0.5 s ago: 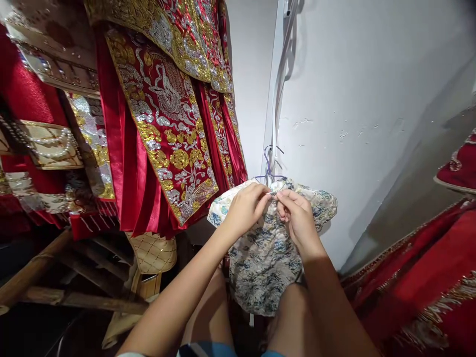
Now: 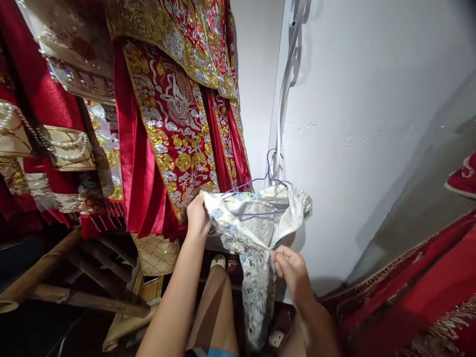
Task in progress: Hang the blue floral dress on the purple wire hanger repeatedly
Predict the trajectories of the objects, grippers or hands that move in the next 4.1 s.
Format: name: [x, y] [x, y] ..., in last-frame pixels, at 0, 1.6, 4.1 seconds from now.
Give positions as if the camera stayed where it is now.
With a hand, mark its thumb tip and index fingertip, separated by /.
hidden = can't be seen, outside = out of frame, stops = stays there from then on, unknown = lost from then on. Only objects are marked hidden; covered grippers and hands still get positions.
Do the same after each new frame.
blue floral dress: [257, 243] [287, 336] [246, 263]
left hand: [206, 191]/[208, 194] [261, 291]/[268, 263] unknown
right hand: [272, 250]/[275, 262] [278, 304]/[279, 305] [289, 224]/[285, 231]

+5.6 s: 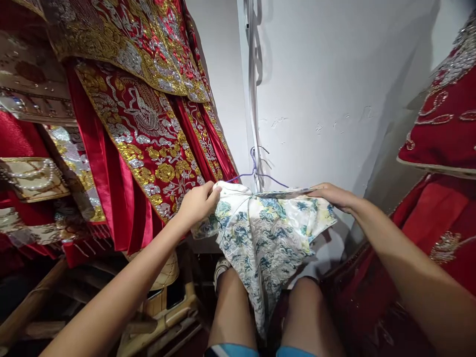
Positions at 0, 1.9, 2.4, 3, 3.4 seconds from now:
blue floral dress: [264, 238] [223, 283] [257, 247] [252, 249] [256, 249]
purple wire hanger: [257, 181] hidden [243, 187] [255, 195] [255, 195]
right hand: [305, 195]/[306, 201] [297, 232]/[290, 239] [306, 195]/[302, 200] [296, 275]/[292, 290] [271, 270]/[276, 282]

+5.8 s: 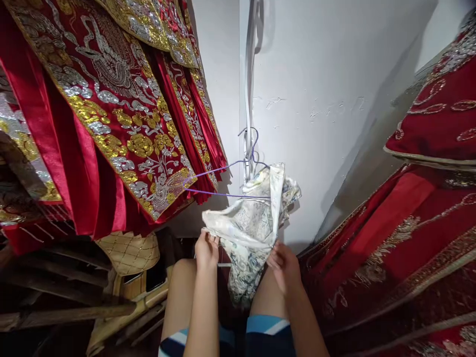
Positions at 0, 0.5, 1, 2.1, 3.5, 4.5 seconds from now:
blue floral dress: [251, 230] [259, 278] [262, 291] [246, 237] [235, 240] [265, 227]
purple wire hanger: [245, 177] [245, 177] [245, 177] [245, 177] [271, 181] [259, 161]
left hand: [204, 230]/[207, 229] [277, 255]/[283, 262] [247, 254]/[266, 265] [202, 192]/[198, 205] [218, 175]/[221, 168] [223, 165]/[220, 177]

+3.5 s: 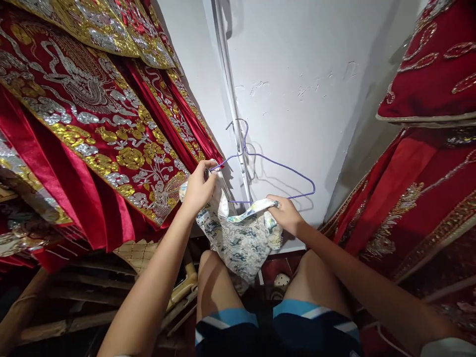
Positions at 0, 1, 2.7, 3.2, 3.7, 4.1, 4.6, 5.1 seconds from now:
blue floral dress: [238, 233] [266, 217] hidden hidden [236, 231] [236, 226] [248, 210] [250, 211]
purple wire hanger: [254, 174] [240, 156] hidden hidden [241, 170] stops
left hand: [212, 174]/[215, 167] [215, 163]/[215, 175] unknown

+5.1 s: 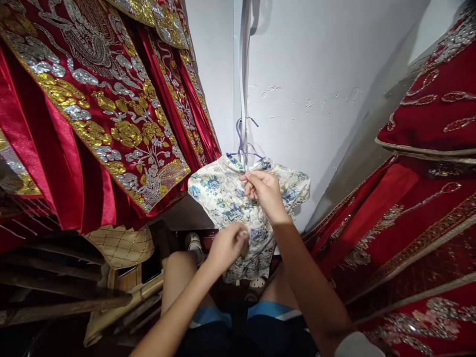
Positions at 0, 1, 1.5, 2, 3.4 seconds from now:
blue floral dress: [245, 210] [243, 214] [258, 240] [239, 280] [240, 226]
purple wire hanger: [244, 157] [244, 157] [244, 157] [244, 157] [253, 168]
left hand: [242, 234]/[246, 231] [184, 200]/[187, 188] [227, 229]/[229, 233] [243, 245]/[251, 242] [215, 181]/[218, 181]
right hand: [245, 171]/[241, 180] [252, 226]/[253, 239] [273, 240]/[276, 256] unknown

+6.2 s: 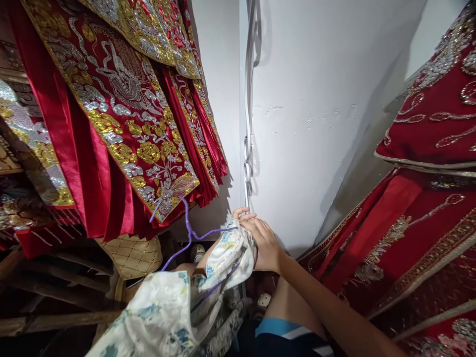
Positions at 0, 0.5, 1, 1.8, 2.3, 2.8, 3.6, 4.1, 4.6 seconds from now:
blue floral dress: [190, 302] [233, 218] [237, 225] [243, 220] [261, 227] [254, 225] [245, 228] [235, 215] [269, 218]
right hand: [241, 255]/[237, 223] [284, 191]/[290, 170] [258, 247]/[251, 247] [251, 263]/[254, 279] [257, 178]/[254, 190] [259, 190]/[258, 202] [249, 198]/[250, 204] [253, 224]/[257, 233] [276, 240]/[281, 256]

